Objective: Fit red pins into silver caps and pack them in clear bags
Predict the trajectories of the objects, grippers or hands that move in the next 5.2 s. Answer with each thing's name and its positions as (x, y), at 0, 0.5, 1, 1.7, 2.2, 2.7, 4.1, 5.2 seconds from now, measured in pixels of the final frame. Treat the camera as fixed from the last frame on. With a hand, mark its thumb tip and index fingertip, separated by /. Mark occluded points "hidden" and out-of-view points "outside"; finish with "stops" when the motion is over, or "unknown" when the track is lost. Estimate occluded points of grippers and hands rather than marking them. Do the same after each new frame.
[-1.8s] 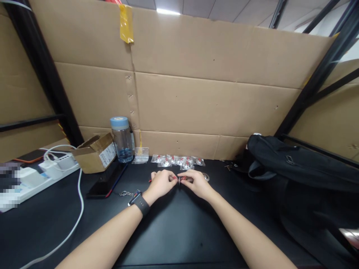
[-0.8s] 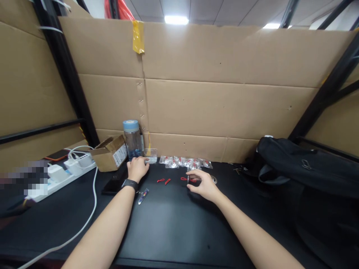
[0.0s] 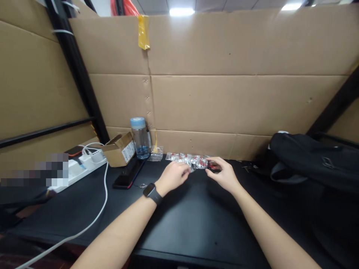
silver cap pair with red pins: (210, 165) (215, 181) (209, 184) (203, 182) (202, 176) hidden hidden hidden
clear plastic bag: (187, 166) (200, 178) (198, 178) (196, 178) (196, 177) (202, 179) (199, 178) (225, 166)
left hand: (188, 173)/(190, 174) (200, 197)/(205, 190) (198, 200)/(207, 194) (201, 197)/(207, 194) (201, 198)/(206, 193) (195, 190)/(205, 184) (197, 181)/(197, 178) (179, 177)/(178, 179)
right hand: (208, 170)/(206, 161) (214, 187)/(209, 181) (208, 192)/(209, 186) (205, 185)/(205, 181) (201, 180)/(203, 174) (204, 177)/(203, 171) (202, 179)/(196, 176) (220, 184)/(216, 175)

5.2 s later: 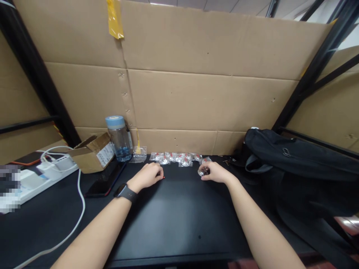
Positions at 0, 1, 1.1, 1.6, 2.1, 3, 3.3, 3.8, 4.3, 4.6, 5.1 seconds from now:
silver cap: (202, 172) (179, 171) (179, 171) (178, 171) (179, 173) (181, 176) (180, 176) (183, 183) stops
silver cap: hidden hidden hidden hidden hidden hidden hidden (201, 173) (201, 175) (201, 177) (202, 181)
red pin: (163, 178) (176, 171) (177, 171) hidden hidden (180, 176) (184, 175) (184, 179) stops
red pin: (150, 178) (150, 178) (150, 178) (150, 178) (150, 178) (150, 178) (150, 178) (150, 178) (149, 180) (160, 175) (170, 172)
left hand: (163, 176)/(162, 179) (179, 172)/(180, 173) (178, 172)/(179, 173) (175, 173)/(177, 175) (177, 172)/(177, 175) (185, 183)/(185, 174) (183, 183)/(182, 174) (150, 182)/(154, 178) (145, 181)/(147, 181) (158, 176)/(158, 178) (172, 174)/(173, 173)
right hand: (203, 179)/(200, 171) (182, 179)/(179, 166) (181, 179)/(179, 166) (179, 179)/(180, 169) (180, 174)/(179, 179) (185, 178)/(185, 180) (189, 176)/(189, 178) (195, 177)/(195, 176) (203, 180)/(199, 172) (203, 182)/(198, 174) (203, 188)/(197, 177)

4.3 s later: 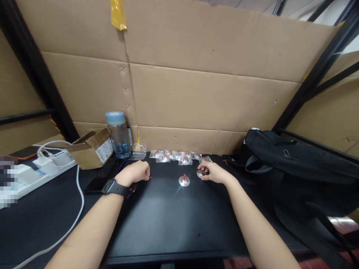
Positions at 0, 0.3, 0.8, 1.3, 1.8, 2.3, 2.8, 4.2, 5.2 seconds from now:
silver cap: (184, 181) (184, 181) (184, 181) (184, 181) (184, 181) (184, 181) (184, 181) (181, 174) (178, 176)
silver cap: (201, 173) (201, 176) (202, 180) (201, 173) (180, 168) (180, 168) (182, 169) (175, 175) (176, 176)
red pin: (150, 178) (161, 173) (173, 170) (174, 169) (177, 169) hidden hidden (173, 175) (173, 177)
left hand: (145, 178)/(147, 178) (158, 173)/(158, 176) (173, 172)/(173, 171) (174, 168)/(175, 170) (178, 169)/(180, 171) (177, 169)/(177, 172) (179, 168)/(180, 168) (172, 173)/(173, 176) (175, 176)/(174, 177)
right hand: (203, 179)/(199, 171) (203, 181)/(198, 172) (203, 187)/(196, 175) (203, 180)/(197, 171) (178, 179)/(180, 162) (181, 174)/(183, 171) (183, 171)/(183, 175) (185, 172)/(183, 174) (181, 180)/(175, 172)

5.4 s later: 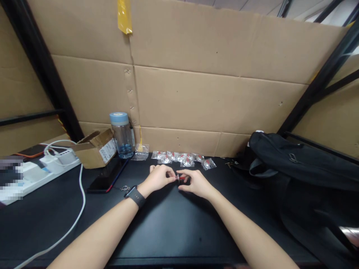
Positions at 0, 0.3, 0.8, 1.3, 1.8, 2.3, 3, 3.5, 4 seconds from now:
clear plastic bag: (141, 152) (141, 152) (141, 152) (143, 152) (165, 157) (176, 173) (185, 176) stops
silver cap: (179, 179) (179, 178) (178, 177) (178, 178) (186, 171) (197, 170) (196, 180) stops
silver cap: (178, 179) (178, 178) (177, 177) (177, 178) (185, 171) (195, 170) (194, 181) stops
red pin: (183, 179) (183, 178) (182, 178) (183, 178) (190, 171) (199, 169) (195, 180) (197, 180) hidden
red pin: (175, 179) (175, 178) (173, 176) (174, 178) (182, 170) hidden hidden hidden hidden
left hand: (177, 178)/(175, 179) (172, 178)/(173, 173) (139, 161)/(142, 153) (141, 159)/(142, 155) (164, 166)/(167, 166) (172, 181)/(175, 184) (185, 198)/(195, 192) stops
right hand: (180, 188)/(176, 173) (178, 186)/(178, 174) (178, 184)/(178, 172) (179, 184)/(178, 173) (187, 177)/(185, 166) (197, 178)/(193, 167) (198, 189)/(194, 181) (196, 192)/(197, 184) (193, 189)/(194, 183)

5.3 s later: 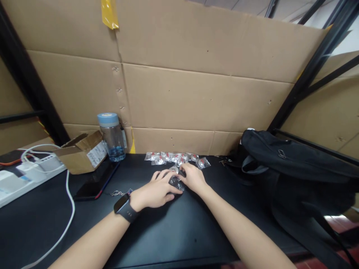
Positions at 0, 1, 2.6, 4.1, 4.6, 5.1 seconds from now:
clear plastic bag: (177, 179) (175, 170) (195, 163) stops
left hand: (172, 197)/(183, 193) (169, 174)/(166, 172) (172, 180)/(176, 176) unknown
right hand: (179, 175)/(181, 171) (181, 172)/(182, 172) (198, 165)/(195, 161) unknown

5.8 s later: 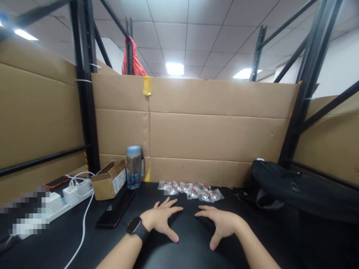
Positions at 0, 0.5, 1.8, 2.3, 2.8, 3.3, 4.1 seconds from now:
clear bag of caps and pins: (171, 191) (171, 191) (172, 191) (180, 204) (185, 207) (185, 211) (182, 216)
right hand: (218, 257)/(196, 216) (215, 257)/(195, 214) (205, 240)/(194, 214) (196, 217)/(193, 208) (190, 206)/(187, 205) (190, 209)/(190, 206) (190, 207)/(189, 201)

